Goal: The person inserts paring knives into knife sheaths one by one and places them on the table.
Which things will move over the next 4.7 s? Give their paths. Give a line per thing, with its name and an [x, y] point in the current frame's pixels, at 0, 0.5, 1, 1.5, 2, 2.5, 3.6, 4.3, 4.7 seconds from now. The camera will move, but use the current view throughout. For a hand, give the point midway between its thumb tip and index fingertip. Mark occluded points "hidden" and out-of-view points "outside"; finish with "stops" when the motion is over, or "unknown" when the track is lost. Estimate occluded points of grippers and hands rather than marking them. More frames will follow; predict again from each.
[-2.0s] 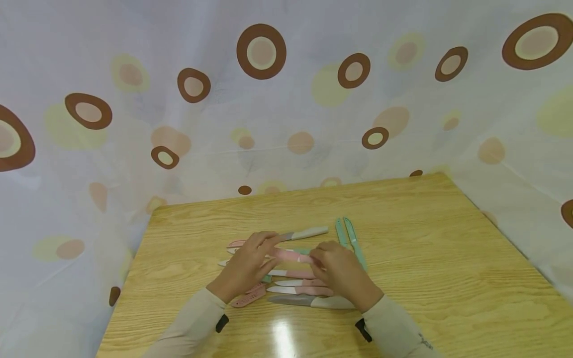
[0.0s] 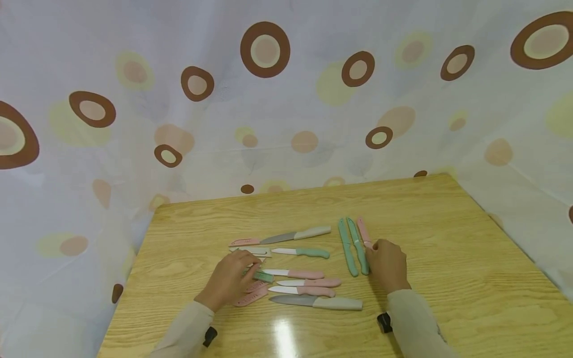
left hand: [267, 262] [255, 236] [257, 237] [255, 239] [255, 240] [254, 237] [261, 241] [259, 245] [260, 246]
right hand: [373, 249] [360, 266] [347, 277] [349, 280] [345, 282] [343, 286] [339, 281] [326, 283] [318, 285]

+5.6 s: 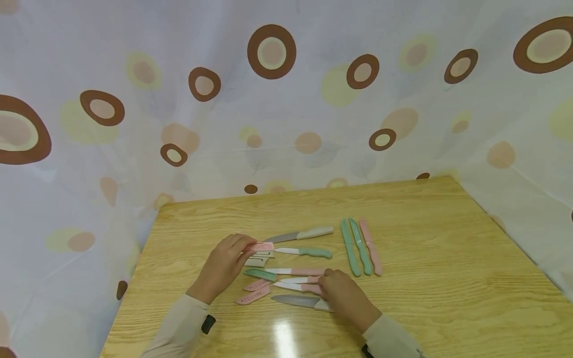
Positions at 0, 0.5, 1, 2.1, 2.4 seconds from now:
pink knife sheath: [258, 247] [259, 247] [261, 250] [283, 258] hidden
pink-handled paring knife: [305, 287] [312, 280] [312, 257] [302, 260] hidden
left hand: [265, 245] [265, 246] [268, 249] [287, 253] unknown
right hand: [322, 285] [331, 276] [336, 259] [327, 262] unknown

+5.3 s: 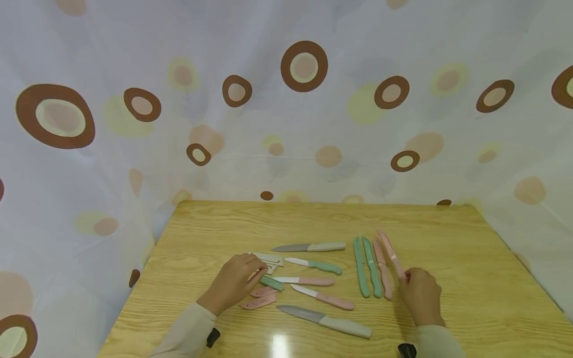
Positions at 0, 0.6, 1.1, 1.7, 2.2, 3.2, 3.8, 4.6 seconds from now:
cream knife sheath: [265, 259] [265, 259] [265, 259] [265, 259] [268, 257] [267, 255] [274, 240] [278, 246]
left hand: [275, 267] [272, 270] [272, 270] [273, 249] [272, 254] [268, 251] [275, 237] [277, 243]
right hand: [406, 274] [402, 281] [398, 277] [356, 300] [354, 310] [350, 317] [349, 315] [344, 319]

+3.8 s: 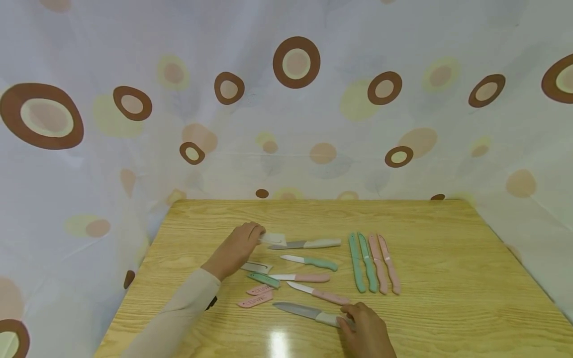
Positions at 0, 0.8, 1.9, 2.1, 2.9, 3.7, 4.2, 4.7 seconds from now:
cream knife sheath: [269, 239] [272, 244] [274, 251] [271, 251] [271, 252] [274, 254] [276, 261] [283, 266]
cream-handled steel knife: [320, 316] [320, 316] [320, 317] [323, 310] [339, 282] [338, 279] [340, 280] [334, 282]
left hand: [271, 236] [272, 241] [274, 249] [272, 249] [273, 248] [275, 251] [274, 257] [281, 260]
right hand: [344, 311] [340, 315] [336, 320] [339, 314] [355, 289] [354, 286] [358, 283] [353, 285]

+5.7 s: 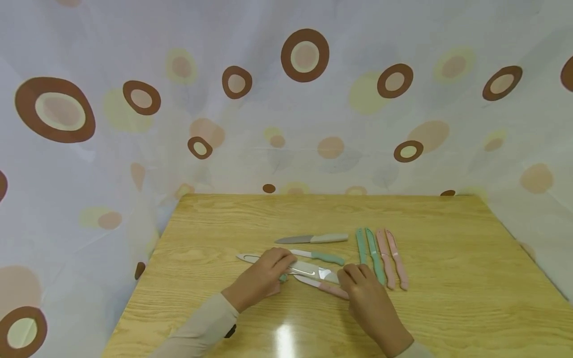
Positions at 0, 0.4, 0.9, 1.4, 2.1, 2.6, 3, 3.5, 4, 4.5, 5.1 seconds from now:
cream knife sheath: [300, 267] [303, 267] [303, 270] [373, 230] [404, 243] stops
cream-handled steel knife: [331, 275] [333, 275] [332, 276] [390, 256] [411, 265] stops
cream knife sheath: [253, 259] [253, 259] [253, 259] [253, 259] [253, 259] [253, 259] [263, 262] [264, 263] [266, 262] [266, 262] [264, 255]
left hand: [296, 263] [297, 262] [300, 259] [271, 248] [267, 261] [265, 262] [266, 257] [265, 255] [267, 257] [265, 255] [259, 249]
right hand: [351, 277] [348, 275] [346, 276] [399, 264] [416, 274] [413, 274] [413, 267] [392, 278] [387, 281] [380, 283] [371, 286]

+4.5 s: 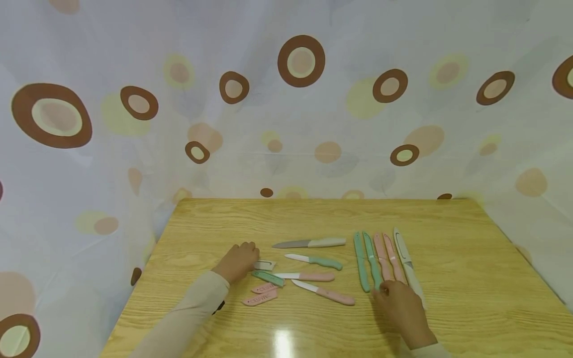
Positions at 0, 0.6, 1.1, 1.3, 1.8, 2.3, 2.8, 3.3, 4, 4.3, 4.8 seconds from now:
cream knife sheath: [260, 265] [259, 259] [266, 246] [273, 247] [274, 258] [277, 262] [279, 263] [276, 265] [275, 261] [273, 258] [272, 255]
cream-handled steel knife: [310, 244] [310, 244] [310, 244] [310, 244] [310, 244] [310, 244] [310, 245] [312, 244] [311, 241] [317, 241] [331, 264]
left hand: [262, 260] [256, 253] [267, 244] [273, 246] [276, 255] [276, 259] [277, 260] [275, 262] [273, 258] [273, 257] [274, 253]
right hand: [378, 287] [369, 290] [363, 281] [359, 271] [344, 249] [332, 242] [327, 244] [329, 244] [329, 242] [334, 244] [351, 271]

